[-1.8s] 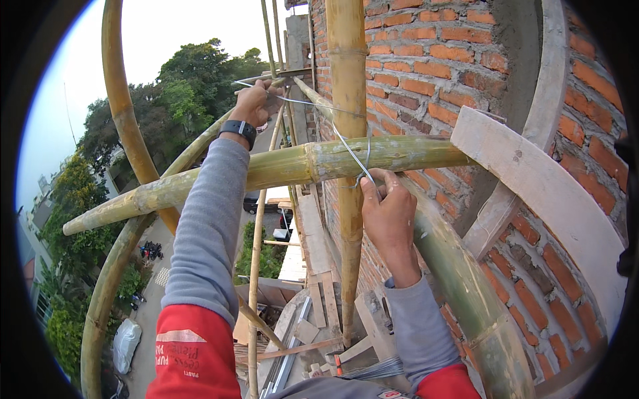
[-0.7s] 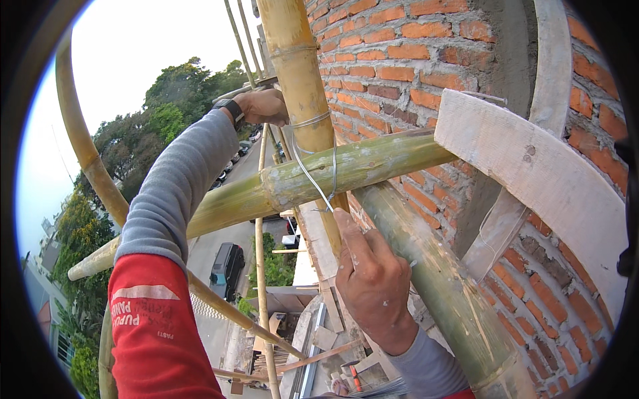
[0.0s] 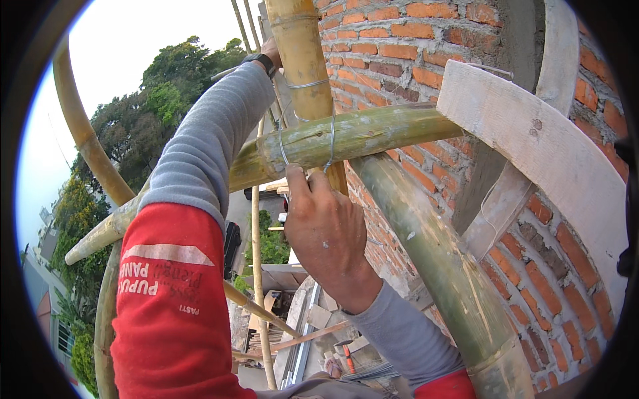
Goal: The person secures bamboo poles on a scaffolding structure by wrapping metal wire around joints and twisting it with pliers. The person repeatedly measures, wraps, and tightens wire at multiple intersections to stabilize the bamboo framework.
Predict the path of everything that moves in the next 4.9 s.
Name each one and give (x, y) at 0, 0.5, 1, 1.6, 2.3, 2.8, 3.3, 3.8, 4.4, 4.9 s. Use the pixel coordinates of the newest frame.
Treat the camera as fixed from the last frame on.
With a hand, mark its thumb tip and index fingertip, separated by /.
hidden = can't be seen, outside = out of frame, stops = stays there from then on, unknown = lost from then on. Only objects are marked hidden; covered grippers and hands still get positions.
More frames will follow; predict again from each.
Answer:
doubled silver tie wire: (305, 125) (302, 110) (305, 108) (306, 110) (307, 137) (307, 140) (312, 145) (307, 150) (324, 132) (317, 128)
left hand: (301, 25)/(301, 24) (309, 36)/(309, 34) (325, 54)/(326, 50) (301, 48)/(308, 46) (309, 77)/(346, 68) (351, 85)/(351, 104) (347, 73)/(346, 104) (270, 121)/(298, 108) (314, 147)/(312, 134) (344, 177)/(353, 150)
right hand: (302, 194)/(300, 169) (313, 145)/(317, 145) (312, 134)/(325, 134) (319, 149)/(325, 142) (339, 180)/(325, 177) (355, 173)/(336, 166) (350, 165)/(340, 165) (363, 199)/(353, 192) (371, 197)/(360, 195) (364, 177)/(349, 170)

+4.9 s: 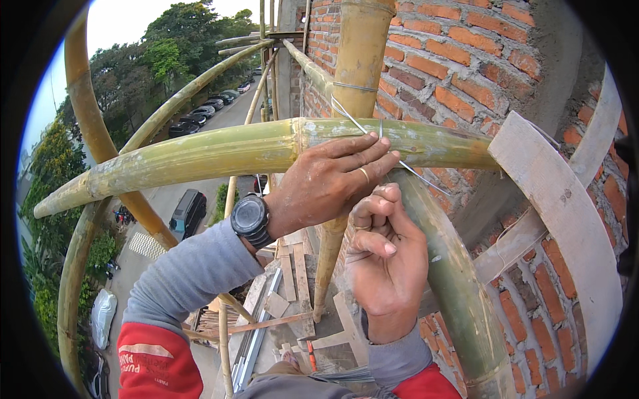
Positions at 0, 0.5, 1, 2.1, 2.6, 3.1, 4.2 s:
doubled silver tie wire: (364, 128) (371, 134) (374, 150) (377, 151) (384, 137) hidden (370, 167)
long steel pincer pliers: hidden hidden hidden (371, 350) (371, 350) (371, 350) (420, 281)
left hand: (377, 185)/(396, 162) (382, 164)/(382, 152) (376, 132)/(371, 120) (353, 138)/(374, 127) (358, 152)/(370, 121) (361, 217)/(373, 192) (375, 186)/(388, 146)
right hand: (402, 192)/(391, 182) (410, 175)/(414, 157) (375, 188)/(379, 179) (368, 169)/(391, 142) (398, 133)/(397, 154) (397, 348)/(403, 338) (410, 325)/(418, 314)

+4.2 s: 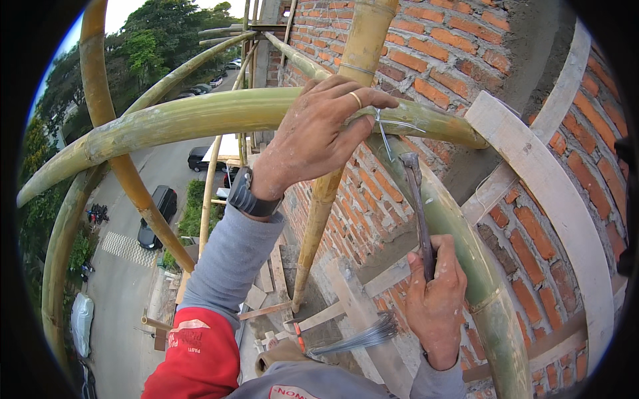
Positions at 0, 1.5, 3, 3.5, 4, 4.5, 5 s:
doubled silver tie wire: (380, 120) (383, 129) (367, 126) (375, 124) (375, 123) (367, 122) (368, 121)
long steel pincer pliers: (420, 214) (396, 166) (377, 188) (380, 190) (372, 192) (383, 184) (370, 180)
left hand: (385, 133)/(394, 105) (370, 130)/(381, 103) (347, 134)/(372, 94) (358, 148)/(379, 135) (328, 128)/(363, 88) (325, 124)/(361, 88) (322, 127)/(364, 90)
right hand: (415, 260)/(421, 247) (392, 198)/(410, 202) (370, 206)/(372, 198) (373, 203)/(377, 201) (391, 222)/(352, 211) (362, 213)/(371, 224) (349, 225)/(368, 206)

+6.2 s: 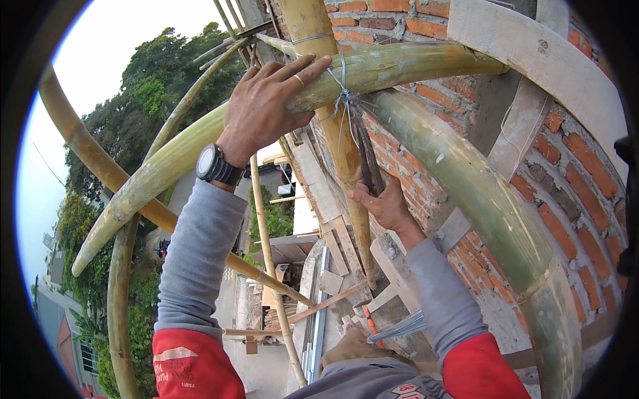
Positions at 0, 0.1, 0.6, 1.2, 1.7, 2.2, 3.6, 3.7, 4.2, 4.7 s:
doubled silver tie wire: (343, 90) (344, 89) (342, 89) (343, 88) (336, 90) (345, 89) (338, 91) (339, 92) (337, 90) (344, 70)
long steel pincer pliers: (364, 150) (368, 149) (369, 163) (378, 157) (371, 174) (429, 255) (420, 276) stops
left hand: (305, 108)/(329, 59) (304, 108)/(329, 59) (306, 108)/(329, 61) (309, 110)/(332, 59) (317, 102)/(324, 55) (337, 131)/(358, 113) (329, 106)/(375, 99) (330, 105)/(373, 101) (358, 105)/(376, 112) (336, 114)/(331, 101)
right hand: (348, 196)/(360, 180) (354, 199)/(363, 184) (382, 190)/(357, 194) (389, 186)/(376, 168) (388, 187)/(351, 200) (431, 298)/(404, 273) (410, 282)/(417, 266) (411, 295)/(414, 282) (414, 306)/(413, 299) (408, 312)/(413, 302)

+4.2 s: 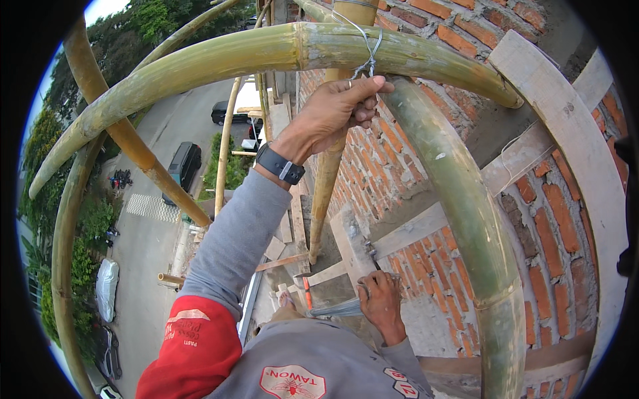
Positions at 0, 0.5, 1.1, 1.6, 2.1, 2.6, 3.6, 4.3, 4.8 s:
doubled silver tie wire: (370, 58) (374, 40) hidden hidden hidden hidden (370, 58) stops
doubled silver tie wire: hidden hidden hidden hidden hidden (378, 273) (338, 140) (171, 301) (142, 167)
left hand: (378, 80)/(388, 93) (352, 80)/(351, 67) (352, 122)/(350, 104) (349, 303)/(348, 299) (351, 301)/(350, 295) (328, 295)/(328, 301) (297, 256)/(321, 244) (98, 225)/(103, 207) (138, 223)/(154, 223)
right hand: (361, 289)/(362, 283) (355, 294)/(361, 286) (374, 307)/(374, 290) (376, 298)/(377, 289) (369, 294)/(372, 287) (415, 262)/(421, 257) (464, 221)/(468, 193) (278, 312)/(244, 299) (230, 242)/(228, 207)

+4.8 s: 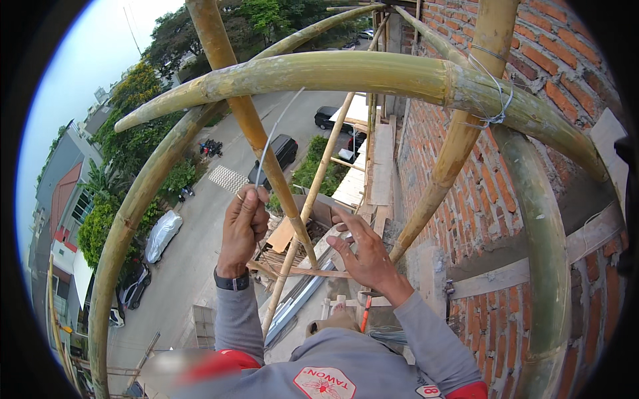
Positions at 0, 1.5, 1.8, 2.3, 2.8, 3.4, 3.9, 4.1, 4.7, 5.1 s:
doubled silver tie wire: (268, 145) (366, 129) (434, 57) (440, 66) (498, 174) (476, 149) (536, 147) (522, 143) (506, 190) (516, 179)
left hand: (248, 193)/(264, 199) (337, 146)/(338, 151) (417, 67)/(417, 64) (477, 88)/(477, 82) (402, 103)/(405, 93) (446, 97)/(446, 89) (419, 71)/(417, 63) (417, 72)/(415, 64) (434, 82)/(430, 71) (455, 94)/(457, 80)
right hand: (333, 241)/(340, 209) (454, 169)/(457, 164) (522, 162)/(516, 160) (533, 157)/(527, 156) (502, 193)/(493, 193) (450, 142)/(442, 146) (583, 156)/(590, 147) (567, 152)/(570, 131) (485, 207)/(500, 189) (487, 202)/(486, 194)

